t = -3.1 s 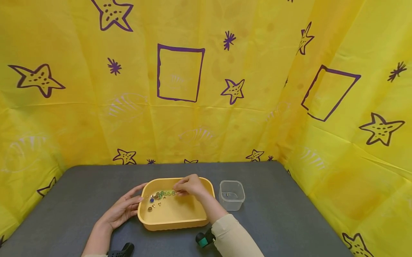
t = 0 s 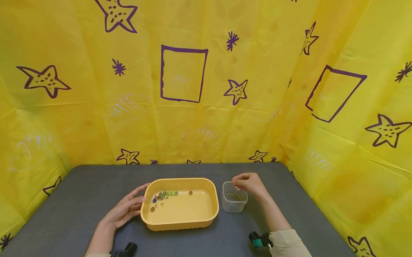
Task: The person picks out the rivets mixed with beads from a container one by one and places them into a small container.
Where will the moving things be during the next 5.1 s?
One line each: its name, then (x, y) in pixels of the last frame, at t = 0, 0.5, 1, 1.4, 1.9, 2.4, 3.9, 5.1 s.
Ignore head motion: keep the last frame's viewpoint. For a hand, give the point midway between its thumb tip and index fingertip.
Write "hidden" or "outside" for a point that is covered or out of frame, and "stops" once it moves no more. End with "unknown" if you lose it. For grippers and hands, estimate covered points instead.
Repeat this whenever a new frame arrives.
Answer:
right hand: (231, 182) (229, 182) (225, 182) (219, 182) (210, 182) (199, 184) (167, 191) (162, 194)

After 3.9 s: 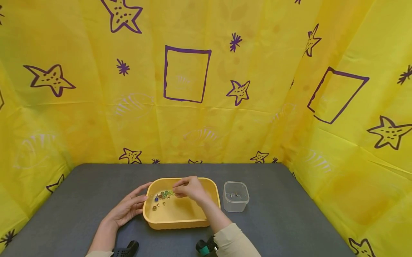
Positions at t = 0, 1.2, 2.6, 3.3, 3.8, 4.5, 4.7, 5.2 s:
right hand: (169, 190) (163, 193) (164, 199) (163, 199) (164, 200) (164, 199) (164, 198) (164, 194)

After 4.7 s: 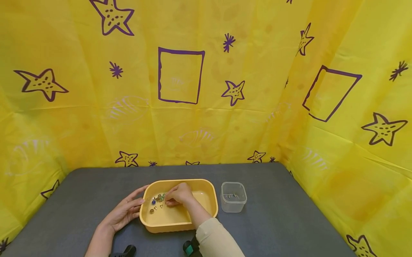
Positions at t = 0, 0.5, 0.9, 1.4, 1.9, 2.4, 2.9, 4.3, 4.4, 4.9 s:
small metal rivet: (165, 199) (165, 196) (165, 193) (166, 189) (168, 187) (172, 187) (178, 185) (208, 174) (210, 174) (225, 175)
right hand: (161, 200) (161, 197) (161, 194) (161, 188) (164, 186) (169, 186) (175, 184) (207, 172) (210, 172) (225, 173)

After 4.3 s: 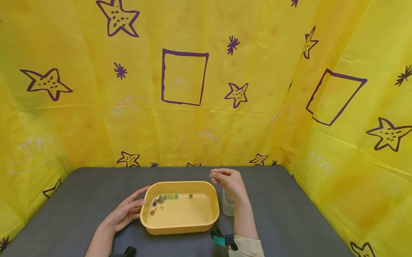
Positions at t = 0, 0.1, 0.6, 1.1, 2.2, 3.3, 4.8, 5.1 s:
small metal rivet: (210, 176) (212, 176) (227, 178) (233, 184) hidden hidden hidden hidden
right hand: (209, 174) (212, 174) (227, 176) (233, 182) (233, 185) (223, 182) (188, 185) (180, 189)

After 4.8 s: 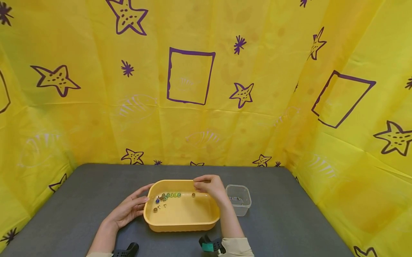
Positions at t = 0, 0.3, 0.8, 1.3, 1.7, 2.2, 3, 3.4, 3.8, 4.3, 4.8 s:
right hand: (191, 184) (183, 187) (171, 195) (162, 198) (162, 199) (161, 205) (159, 207) (159, 208) (160, 208) (161, 207) (161, 203)

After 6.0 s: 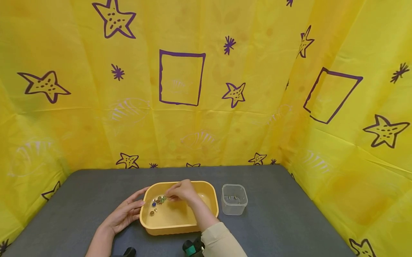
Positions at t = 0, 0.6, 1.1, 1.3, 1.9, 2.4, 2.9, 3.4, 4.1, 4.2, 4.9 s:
small metal rivet: (165, 196) (177, 190) (185, 188) (188, 187) (197, 185) (206, 182) (220, 179) (227, 180) (235, 184) (235, 184) hidden
right hand: (162, 196) (173, 190) (182, 188) (185, 186) (194, 185) (204, 181) (218, 178) (226, 180) (234, 184) stops

